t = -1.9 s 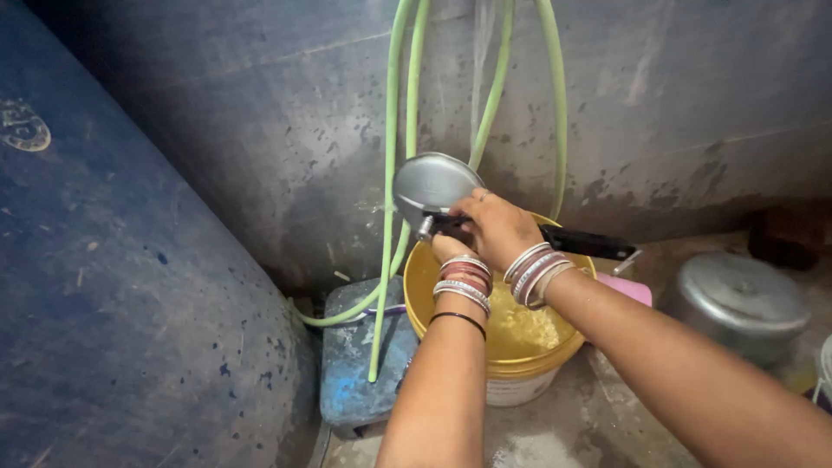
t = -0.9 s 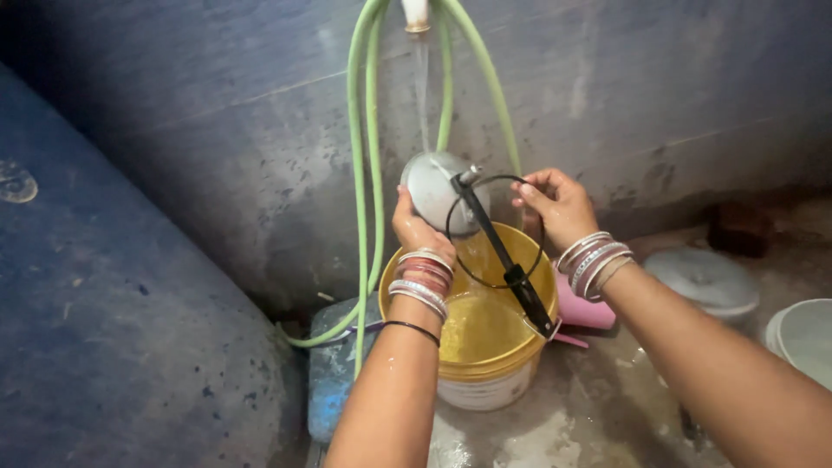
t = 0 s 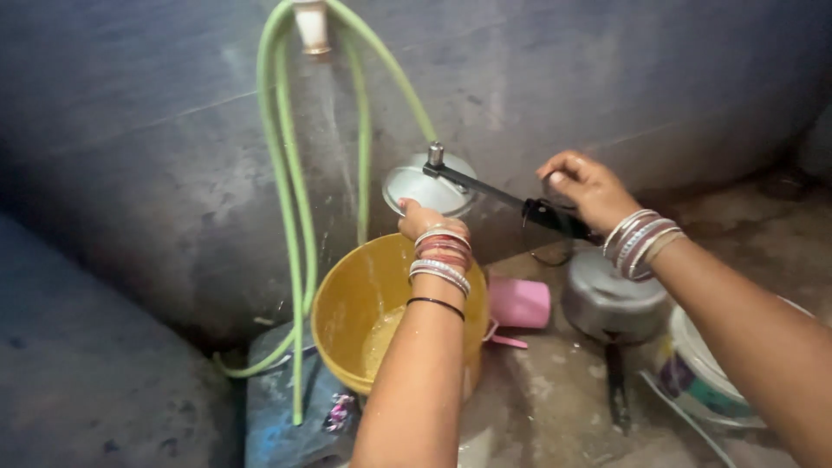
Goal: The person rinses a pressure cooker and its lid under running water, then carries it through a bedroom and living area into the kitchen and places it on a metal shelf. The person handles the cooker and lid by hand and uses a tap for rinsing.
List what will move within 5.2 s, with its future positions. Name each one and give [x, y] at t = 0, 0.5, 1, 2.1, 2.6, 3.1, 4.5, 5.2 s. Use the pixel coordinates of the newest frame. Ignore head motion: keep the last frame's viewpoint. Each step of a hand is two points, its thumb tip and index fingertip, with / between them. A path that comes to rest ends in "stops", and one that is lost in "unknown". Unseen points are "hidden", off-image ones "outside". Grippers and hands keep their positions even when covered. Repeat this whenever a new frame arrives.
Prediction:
pressure cooker lid with black handle: [430, 186] [523, 156] [477, 148] [502, 188] [520, 159] [523, 190] [601, 213] [606, 216]
black rubber gasket ring: [551, 221] [617, 201] [650, 178] [649, 198] [592, 188] [570, 209] [611, 216] [609, 233]
left hand: [396, 200]/[415, 206] [581, 176]/[576, 196] [551, 147]/[555, 152] [574, 174]/[579, 179] [512, 187]/[523, 199] [499, 203]/[498, 198] [577, 185]/[577, 190] [572, 190]/[573, 189]
right hand: [554, 177]/[546, 179] [617, 192]/[613, 191] [708, 167]/[701, 166] [639, 191]/[636, 188] [624, 169]/[628, 170] [577, 171]/[582, 169] [630, 176]/[616, 165] [617, 173]/[611, 176]

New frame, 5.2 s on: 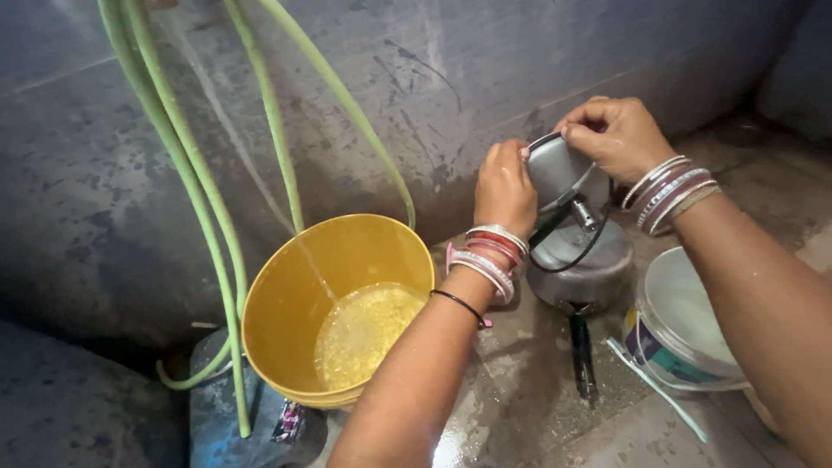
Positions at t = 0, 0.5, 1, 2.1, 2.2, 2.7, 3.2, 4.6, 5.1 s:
pressure cooker lid with black handle: [562, 182] [558, 159] [558, 135] [561, 126] [569, 128] [640, 185] [698, 251] [691, 256] [691, 256]
black rubber gasket ring: [566, 202] [553, 169] [558, 135] [561, 126] [569, 128] [637, 185] [694, 251] [691, 257] [691, 257]
left hand: [522, 155]/[524, 153] [505, 150]/[511, 146] [484, 137]/[491, 129] [549, 171]/[533, 160] [561, 175]/[543, 163] [648, 234]/[615, 216] [711, 283]/[690, 283] [567, 291]/[542, 266] [573, 310]/[558, 292]
right hand: [571, 131]/[565, 135] [584, 113]/[563, 109] [627, 126]/[615, 107] [602, 152]/[607, 146] [610, 161]/[612, 147] [677, 220]/[667, 205] [735, 272]/[723, 277] [572, 277]/[588, 255] [575, 307]/[631, 294]

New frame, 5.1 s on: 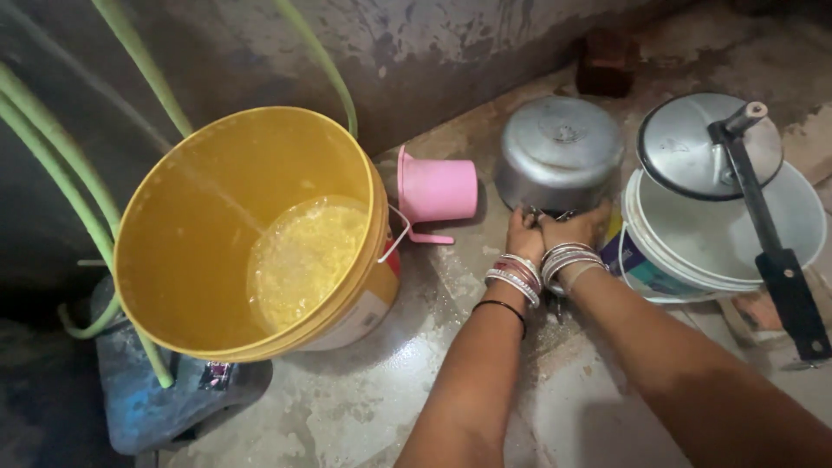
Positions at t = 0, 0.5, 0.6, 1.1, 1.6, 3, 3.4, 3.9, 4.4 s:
aluminium pressure cooker pot: [560, 156] [564, 136] [570, 108] outside [110, 101] [71, 102] [8, 84] outside outside
left hand: [542, 219]/[526, 200] [535, 207]/[526, 186] [529, 188]/[520, 175] [331, 35]/[282, 93] [88, 123]/[126, 156] [124, 222]/[173, 193] [124, 234]/[192, 195] [93, 244]/[217, 254] outside/[108, 290]
right hand: [544, 217]/[609, 199] [534, 202]/[545, 208] [534, 185]/[542, 192] [386, 122]/[407, 121] [281, 195]/[305, 182] [201, 148]/[224, 87] [171, 125]/[154, 68] [72, 46]/[8, 0] [18, 70]/[90, 107]

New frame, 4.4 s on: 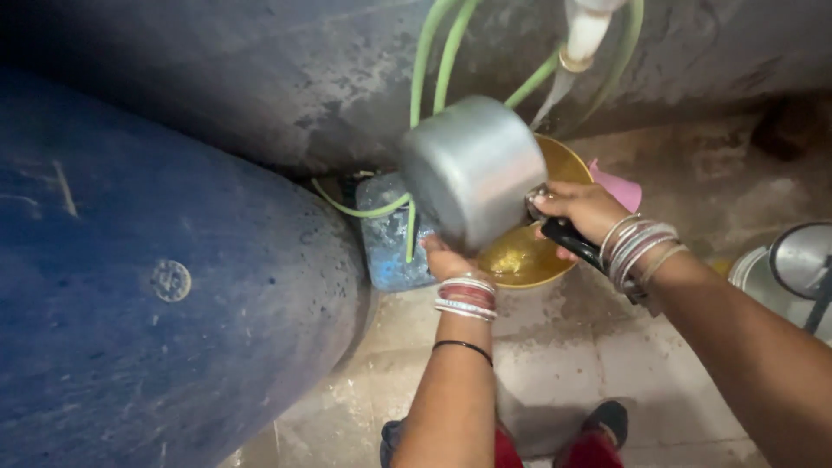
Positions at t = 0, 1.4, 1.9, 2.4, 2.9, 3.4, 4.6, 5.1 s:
aluminium pressure cooker pot: [471, 173] [420, 161] [403, 206] [348, 143] [342, 62] [361, 28] [369, 10] [384, 17]
left hand: [422, 236]/[442, 233] [462, 158]/[507, 151] [498, 210]/[518, 219] [480, 183]/[476, 173] [525, 95]/[531, 94] [545, 75]/[541, 42] [557, 73]/[546, 45] [561, 77]/[554, 53]
right hand: [540, 199]/[530, 192] [513, 195]/[477, 139] [503, 235]/[485, 237] [512, 209]/[493, 178] [544, 77]/[530, 43] [577, 28]/outside outside outside

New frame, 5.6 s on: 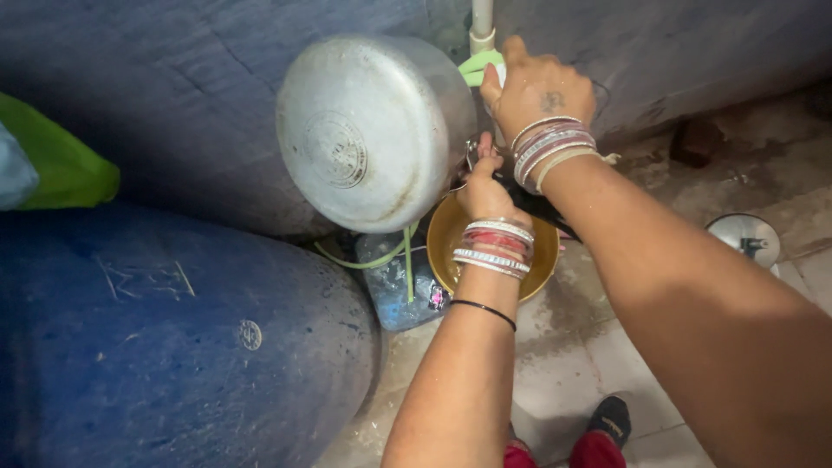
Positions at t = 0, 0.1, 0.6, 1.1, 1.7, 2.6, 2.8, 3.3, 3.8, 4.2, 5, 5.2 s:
aluminium pressure cooker pot: [374, 133] [376, 136] [437, 204] [526, 228] [697, 207] [649, 228] [651, 234] [655, 220] [646, 213] [647, 218] [646, 232] [646, 232]
white plastic tap knob: [502, 73] [507, 74] [515, 85] [515, 85] hidden hidden hidden hidden hidden hidden hidden hidden
left hand: [496, 160]/[491, 139] [496, 166]/[491, 141] [520, 236]/[519, 233] [587, 277]/[569, 270] [657, 254]/[680, 267] [647, 266]/[651, 269] [644, 271]/[645, 272] [641, 256]/[640, 258] [640, 241]/[641, 249] [642, 241]/[643, 246] [639, 237]/[647, 242] [655, 238]/[647, 245]
right hand: [490, 69]/[518, 63] [488, 80]/[518, 51] [537, 239]/[539, 264] [594, 284]/[584, 313] [701, 264]/[676, 307] [652, 290]/[645, 291] [642, 287]/[636, 285] [638, 271]/[635, 267] [635, 257]/[631, 257] [644, 262]/[644, 259] [653, 265]/[653, 255] [667, 262]/[670, 248]

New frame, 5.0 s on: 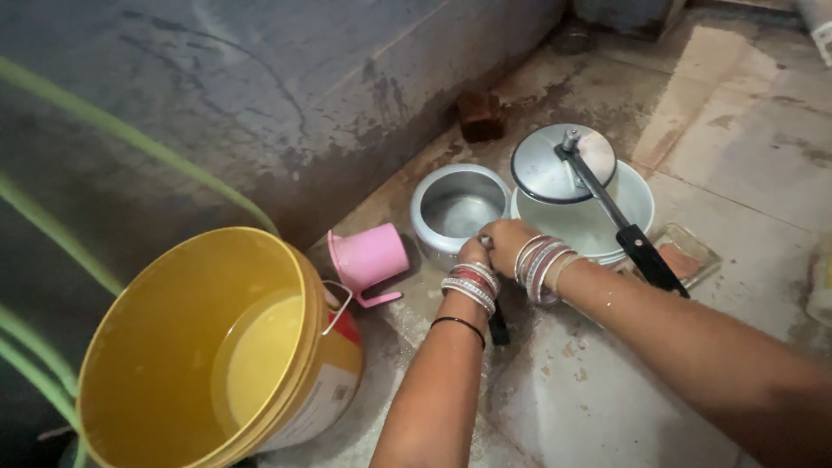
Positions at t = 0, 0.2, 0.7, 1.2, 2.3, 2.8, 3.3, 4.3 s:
pressure cooker lid with black handle: [563, 164] [563, 164] [561, 161] [561, 165] [459, 199] [459, 203] [464, 214] [441, 199]
black rubber gasket ring: [563, 165] [563, 165] [561, 162] [561, 166] [459, 199] [459, 203] hidden hidden
left hand: [477, 234]/[493, 237] [479, 219]/[486, 236] [568, 168]/[571, 171] [568, 160]/[595, 173] [482, 279]/[429, 243] [432, 276]/[420, 222] [454, 274]/[420, 232] [485, 258]/[504, 259]
right hand: [486, 248]/[482, 237] [488, 230]/[482, 211] [596, 180]/[613, 153] [573, 182]/[577, 172] [474, 240]/[473, 215] [478, 247]/[473, 221] [475, 249]/[480, 228] [461, 253]/[466, 214]

